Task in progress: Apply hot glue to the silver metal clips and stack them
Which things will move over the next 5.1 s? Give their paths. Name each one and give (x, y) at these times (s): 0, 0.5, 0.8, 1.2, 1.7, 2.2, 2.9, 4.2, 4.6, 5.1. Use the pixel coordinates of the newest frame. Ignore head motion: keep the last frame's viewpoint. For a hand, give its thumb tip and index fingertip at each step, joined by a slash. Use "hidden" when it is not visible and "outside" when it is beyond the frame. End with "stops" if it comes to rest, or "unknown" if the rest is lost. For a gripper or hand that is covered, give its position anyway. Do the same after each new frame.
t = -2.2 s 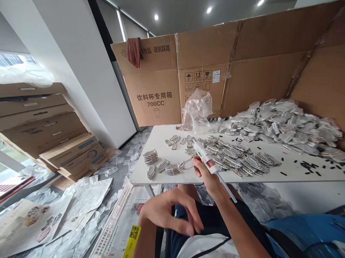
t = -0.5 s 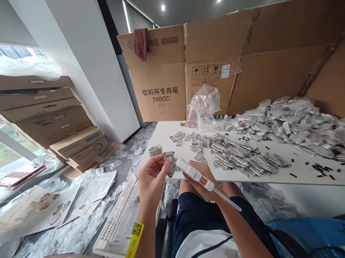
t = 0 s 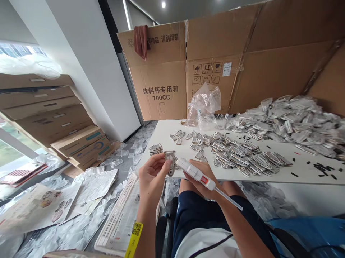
white hot glue gun: (195, 173) (197, 173) (197, 173) (197, 173) (196, 173) (195, 170) (214, 153) (219, 148) (228, 149) (226, 149)
silver metal clip: (170, 163) (171, 164) (171, 164) (171, 164) (170, 164) (166, 160) (164, 157) hidden (179, 151) (179, 151)
left hand: (172, 160)/(168, 155) (172, 161)/(169, 157) (172, 161)/(169, 158) (173, 160)/(169, 158) (172, 160)/(168, 158) (167, 163)/(168, 160) (165, 156)/(162, 152) (182, 151)/(180, 147) (202, 164)/(205, 164) (204, 172)/(204, 169)
right hand: (184, 172)/(195, 179) (186, 173)/(197, 181) (186, 174)/(198, 181) (186, 173)/(198, 180) (185, 174)/(196, 180) (186, 169)/(189, 177) (201, 152)/(199, 159) (207, 147)/(206, 154) (212, 144)/(211, 152) (211, 145)/(210, 153)

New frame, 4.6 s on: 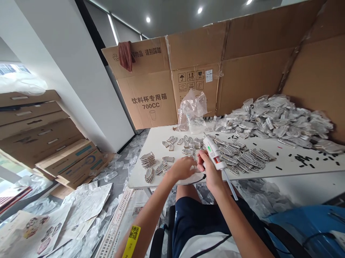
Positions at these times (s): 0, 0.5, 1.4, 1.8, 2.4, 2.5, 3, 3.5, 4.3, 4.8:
white hot glue gun: (213, 153) (212, 153) (199, 160) (189, 175) (187, 177) stops
left hand: (194, 169)/(197, 169) (196, 177)/(197, 174) (164, 164)/(160, 161) (161, 166)/(159, 162) (162, 168)/(159, 165) stops
right hand: (199, 150)/(199, 157) (198, 151)/(198, 158) (186, 159)/(185, 167) (176, 174)/(184, 183) (175, 176)/(184, 184) (175, 176)/(185, 184) (176, 177)/(186, 184) stops

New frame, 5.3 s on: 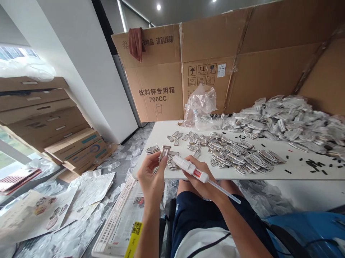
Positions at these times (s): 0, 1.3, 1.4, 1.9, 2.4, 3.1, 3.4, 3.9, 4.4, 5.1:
white hot glue gun: (190, 168) (192, 171) (192, 171) (190, 172) (191, 172) (187, 168) (200, 160) (205, 155) (219, 151) (221, 151)
silver metal clip: (164, 155) (166, 156) (167, 156) (168, 156) (168, 156) (165, 155) (152, 154) (141, 167) stops
left hand: (168, 156)/(163, 153) (169, 156)/(162, 151) (169, 156)/(163, 151) (170, 157)/(164, 154) (170, 158)/(164, 154) (166, 158)/(163, 153) (154, 155)/(147, 151) (142, 167)/(140, 165) (160, 158)/(161, 158) (199, 166)/(200, 164)
right hand: (183, 170)/(184, 169) (182, 170)/(192, 177) (182, 171)/(192, 178) (183, 171)/(194, 178) (183, 172)/(196, 178) (181, 169)/(186, 173) (189, 161)/(196, 170) (194, 155)/(198, 165) (205, 147)/(206, 157) (206, 148)/(207, 154)

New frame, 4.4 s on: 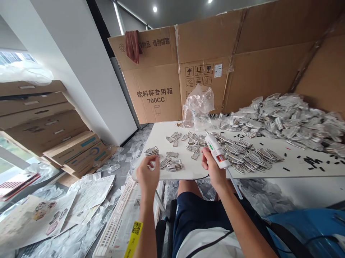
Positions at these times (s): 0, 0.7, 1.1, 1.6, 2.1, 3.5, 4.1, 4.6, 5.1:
white hot glue gun: (216, 150) (218, 151) (217, 150) (205, 155) (192, 167) (191, 163) (195, 164) (194, 166) (191, 171)
silver metal clip: hidden hidden hidden (178, 157) (168, 156) (165, 157) (163, 157) (161, 158) (165, 165)
left hand: (159, 159)/(159, 159) (198, 166)/(199, 164) (195, 169)/(199, 168) (181, 158)/(179, 159) (171, 160)/(167, 157) (167, 161)/(167, 157) (168, 158)/(166, 154) (165, 157)/(160, 154) (167, 160)/(163, 157)
right hand: (202, 148)/(204, 157) (204, 148)/(205, 155) (203, 148)/(204, 153) (192, 155)/(192, 163) (181, 168)/(187, 178) (181, 165)/(185, 172) (184, 165)/(190, 172) (182, 165)/(189, 172) (181, 172)/(183, 181)

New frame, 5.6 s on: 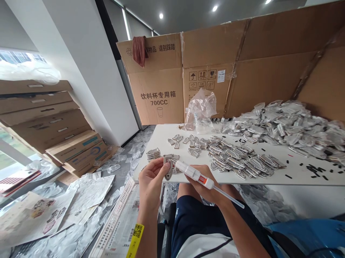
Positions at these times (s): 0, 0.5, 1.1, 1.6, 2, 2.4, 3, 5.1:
white hot glue gun: (194, 174) (194, 174) (190, 173) (198, 166) (198, 166) (197, 166) (200, 163) (212, 156)
silver metal clip: (168, 168) (168, 169) (163, 164) (146, 162) (137, 169) (142, 170) hidden (146, 170)
left hand: (171, 162)/(167, 159) (171, 162)/(167, 160) (168, 162)/(166, 159) (149, 160)/(143, 156) (142, 168)/(138, 165) (145, 169)/(141, 167) (143, 161)/(140, 162) unknown
right hand: (184, 173)/(195, 182) (184, 172)/(196, 183) (183, 173)/(190, 182) (189, 167)/(198, 175) (189, 166)/(198, 175) (189, 166)/(199, 174) (191, 162)/(198, 172) (199, 153)/(201, 162)

